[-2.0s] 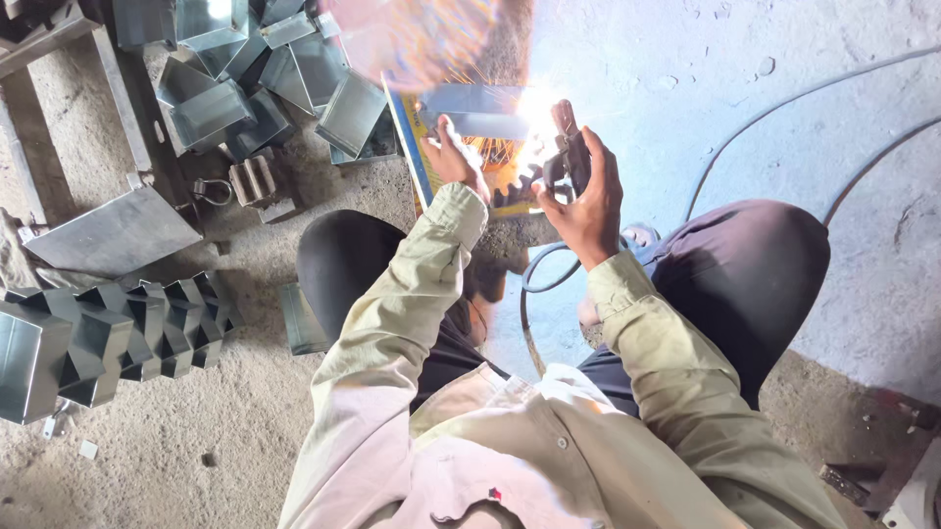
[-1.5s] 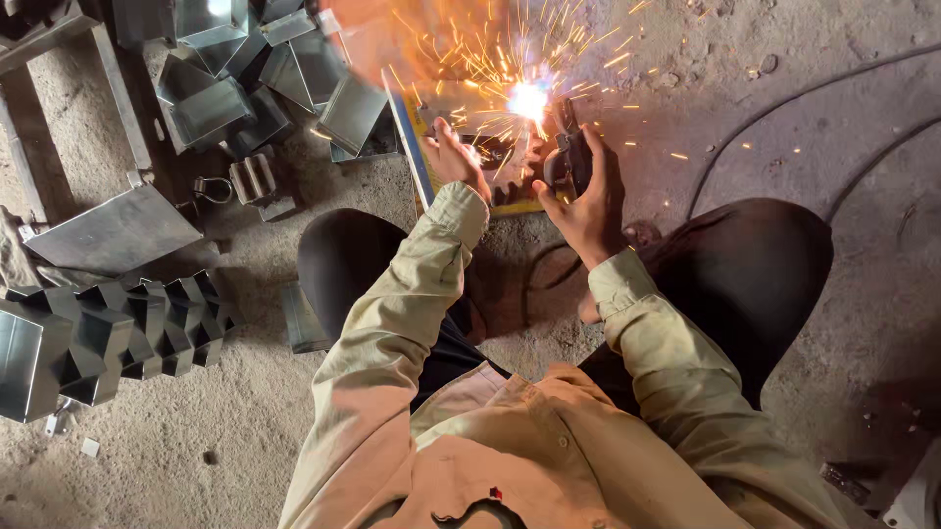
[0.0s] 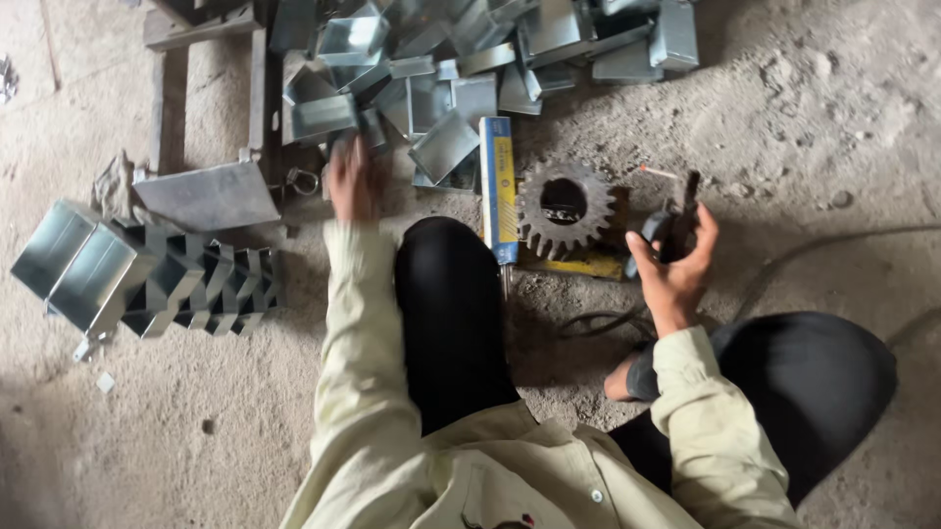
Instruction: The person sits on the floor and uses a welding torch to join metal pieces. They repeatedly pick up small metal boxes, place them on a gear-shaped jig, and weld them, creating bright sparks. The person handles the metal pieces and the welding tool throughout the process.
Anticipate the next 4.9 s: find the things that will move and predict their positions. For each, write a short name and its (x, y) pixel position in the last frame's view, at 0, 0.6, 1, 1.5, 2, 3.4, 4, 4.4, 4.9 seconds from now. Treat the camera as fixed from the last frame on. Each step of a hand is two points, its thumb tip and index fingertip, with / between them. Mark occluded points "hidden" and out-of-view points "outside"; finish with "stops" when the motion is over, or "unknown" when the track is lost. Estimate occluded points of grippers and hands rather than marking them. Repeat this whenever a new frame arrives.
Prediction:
black welding electrode holder: (673, 228) (678, 227) (682, 235) (681, 226) (673, 221) (686, 215) (670, 213) (656, 216) (658, 210)
small galvanized metal box: hidden (350, 301) (350, 265) (532, 106) (601, 184) (587, 184) (568, 154) (574, 153) (577, 154)
left hand: (357, 151)/(356, 138) (388, 328)/(361, 318) (366, 275)/(363, 281) (523, 142)/(493, 110) (584, 205)/(603, 160) (566, 141)/(567, 119) (562, 148)/(550, 142) (563, 156)/(554, 170) (542, 145)/(536, 153)
right hand: (632, 238)/(698, 205) (641, 236)/(698, 203) (645, 239)/(704, 208) (639, 236)/(703, 204) (628, 235)/(698, 203) (640, 225)/(716, 199) (625, 228)/(695, 196) (618, 233)/(682, 196) (618, 233)/(680, 197)

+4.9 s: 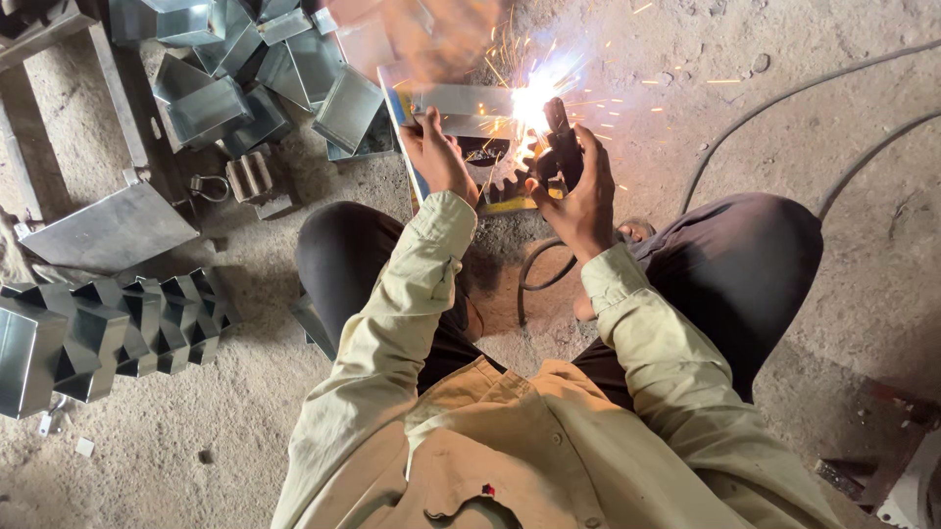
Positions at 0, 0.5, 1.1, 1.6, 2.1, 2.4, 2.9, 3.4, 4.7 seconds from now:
black welding electrode holder: (563, 145) (567, 148) (587, 140) (589, 143) (569, 150) (570, 148) (569, 148) (567, 150) (617, 140)
small galvanized metal box: (468, 109) (468, 110) (469, 109) (480, 113) (492, 136) (484, 139) (484, 139) (484, 139) (492, 130)
left hand: (430, 108)/(428, 118) (433, 113)/(429, 126) (449, 100)/(462, 112) (481, 132)/(489, 137) (477, 103)/(475, 80) (409, 56)/(403, 34) (386, 61)/(354, 25) (393, 65)/(363, 23) (496, 145)/(482, 116)
right hand: (532, 181)/(580, 127) (535, 178)/(582, 123) (546, 168)/(605, 116) (548, 169)/(609, 119) (536, 179)/(590, 125) (538, 179)/(588, 126) (540, 181)/(587, 127) (538, 184)/(584, 128) (591, 147)/(639, 116)

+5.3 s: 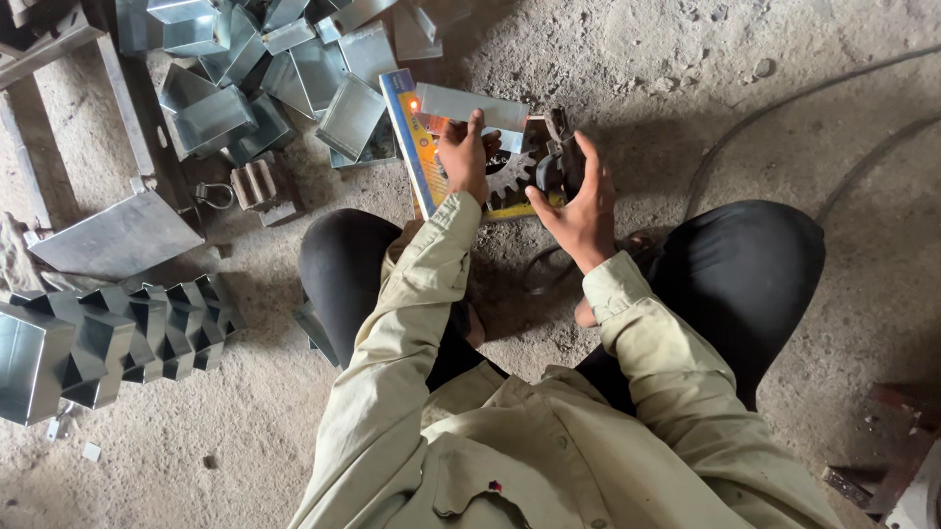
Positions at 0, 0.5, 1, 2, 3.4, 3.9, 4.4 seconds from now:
black welding electrode holder: (563, 157) (560, 162) (561, 164) (586, 164) (580, 188) (582, 181) (587, 161)
small galvanized metal box: (472, 115) (474, 117) (470, 121) (433, 91) hidden hidden hidden
small galvanized metal box: hidden hidden hidden hidden (358, 311) (333, 254) (397, 60)
left hand: (478, 113)/(478, 118) (444, 111)/(437, 119) (391, 111)/(392, 121) (399, 51)/(414, 54) (391, 304)/(384, 301) (356, 270)/(333, 251) (409, 91)/(348, 48)
right hand: (531, 189)/(582, 134) (532, 195)/(578, 139) (532, 197)/(576, 141) (555, 184)/(609, 138) (561, 186)/(592, 164) (561, 185)/(593, 165) (555, 174)/(595, 153)

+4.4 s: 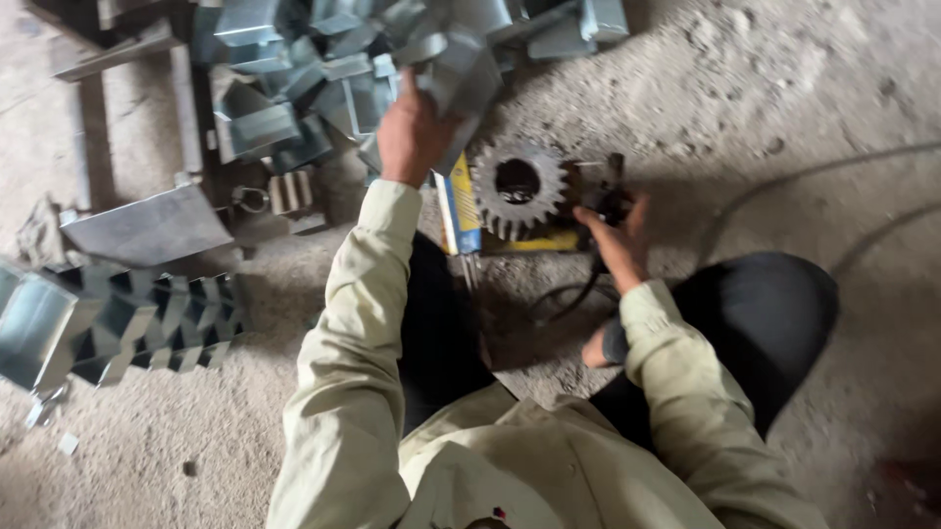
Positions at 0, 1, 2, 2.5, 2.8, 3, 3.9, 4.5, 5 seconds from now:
black welding electrode holder: (612, 201) (600, 182) (604, 180) (620, 171) (618, 173) (618, 175) (592, 186) (594, 186) (621, 177)
small galvanized metal box: (460, 88) (533, 166) (530, 166) (530, 166) (541, 153) (539, 128) (523, 135) (517, 147) (518, 138)
left hand: (461, 118)/(415, 76) (528, 190)/(529, 146) (474, 86)/(472, 77) (495, 101)/(491, 103) (546, 165)/(524, 147) (542, 132)/(527, 138) (501, 123)/(480, 133) (474, 119)/(463, 129) (487, 128)/(482, 143)
right hand: (582, 209)/(619, 196) (567, 211)/(619, 169) (564, 208)/(620, 169) (578, 197)/(638, 161) (579, 196)/(637, 160) (577, 198)/(635, 162) (564, 217)/(610, 176) (563, 216)/(608, 176) (581, 200)/(640, 168)

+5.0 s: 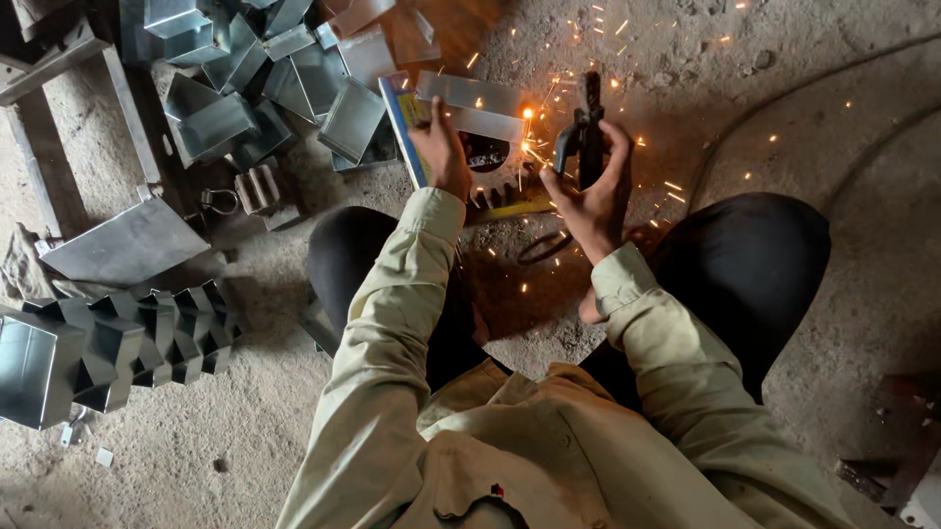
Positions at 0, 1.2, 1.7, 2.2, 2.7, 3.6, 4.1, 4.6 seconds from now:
black welding electrode holder: (585, 137) (579, 144) (565, 144) (566, 147) (568, 148) (575, 141) (553, 147) (552, 150)
small galvanized metal box: (470, 106) (483, 131) (486, 133) (486, 133) (486, 133) (463, 95) (469, 108) (469, 115)
left hand: (437, 99)/(436, 115) (512, 104)/(511, 101) (432, 52)/(426, 31) (405, 75)/(392, 46) (416, 72)/(399, 46) (461, 98)/(457, 102) (473, 107)/(463, 113) (404, 120)/(403, 129)
right hand: (545, 169)/(605, 123) (542, 179)/(597, 129) (538, 183)/(587, 131) (536, 185)/(582, 133) (536, 184)/(582, 133) (537, 176)/(592, 126) (526, 188)/(570, 134) (529, 191)/(568, 137)

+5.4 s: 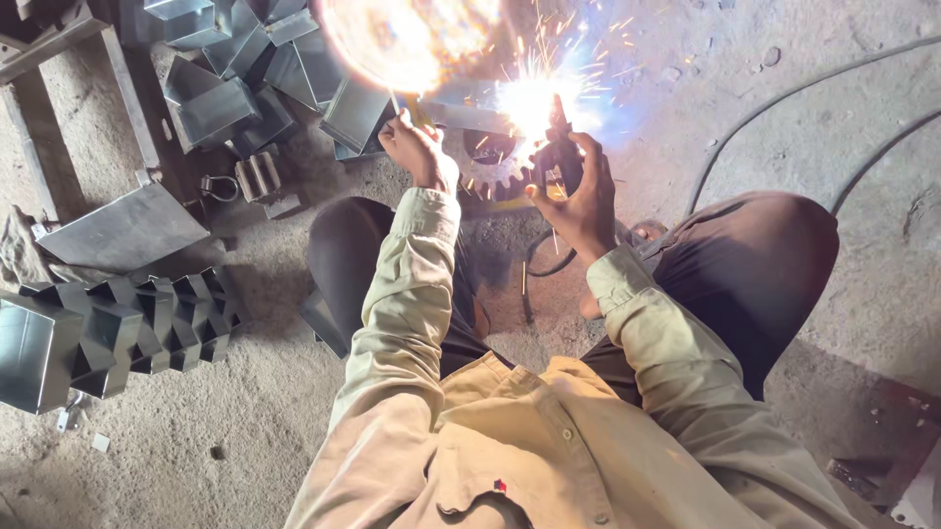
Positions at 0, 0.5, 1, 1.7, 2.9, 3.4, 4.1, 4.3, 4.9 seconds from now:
black welding electrode holder: (559, 150) (577, 135) (576, 125) (568, 157) (568, 158) (563, 132) (555, 134) stops
small galvanized metal box: (473, 109) (473, 109) (457, 93) hidden hidden hidden hidden hidden hidden
small galvanized metal box: (324, 322) (324, 322) (324, 322) hidden (279, 140) (487, 110) (474, 126) stops
left hand: (399, 110)/(399, 122) (408, 115)/(412, 124) (470, 93)/(478, 108) (207, 211)/(215, 198) (293, 186)/(281, 170) (497, 131)/(484, 88) (376, 33)/(375, 28) (361, 36)/(367, 38) (373, 42)/(366, 46)
right hand: (531, 186)/(573, 133) (541, 172)/(594, 125) (539, 162)/(593, 114) (541, 182)/(588, 131) (540, 183)/(583, 132) (531, 165)/(583, 117) (525, 172)/(571, 118) stops

